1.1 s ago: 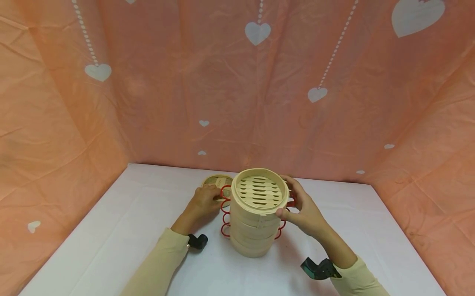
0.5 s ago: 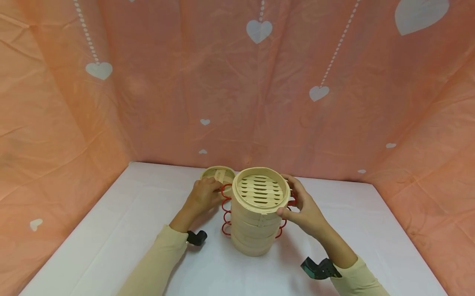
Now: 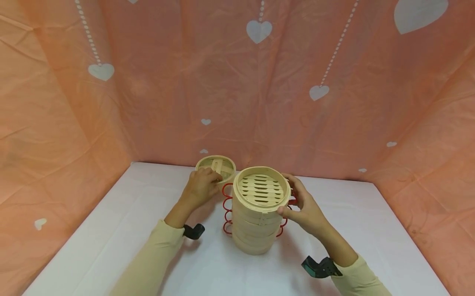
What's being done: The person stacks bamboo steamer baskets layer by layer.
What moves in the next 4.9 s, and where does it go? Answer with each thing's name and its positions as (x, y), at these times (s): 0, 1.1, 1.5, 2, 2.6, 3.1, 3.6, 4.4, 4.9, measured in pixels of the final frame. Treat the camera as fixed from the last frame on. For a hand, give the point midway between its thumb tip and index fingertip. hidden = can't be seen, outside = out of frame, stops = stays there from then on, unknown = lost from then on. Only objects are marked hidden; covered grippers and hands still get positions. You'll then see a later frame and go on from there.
round bamboo steamer lid: (216, 169) (213, 158) (215, 155) (219, 155) (228, 156) (235, 160) (243, 164) (252, 167) (254, 170)
left hand: (216, 184) (213, 172) (215, 169) (217, 171) (225, 177) (232, 184) (238, 189) (247, 194) (248, 195)

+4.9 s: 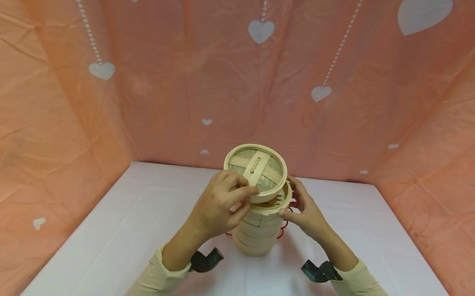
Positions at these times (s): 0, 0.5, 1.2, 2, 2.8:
round bamboo steamer lid: (255, 171) (255, 172) (260, 175) (265, 178) (265, 180)
left hand: (250, 196) (250, 197) (256, 198) (261, 200) (260, 204)

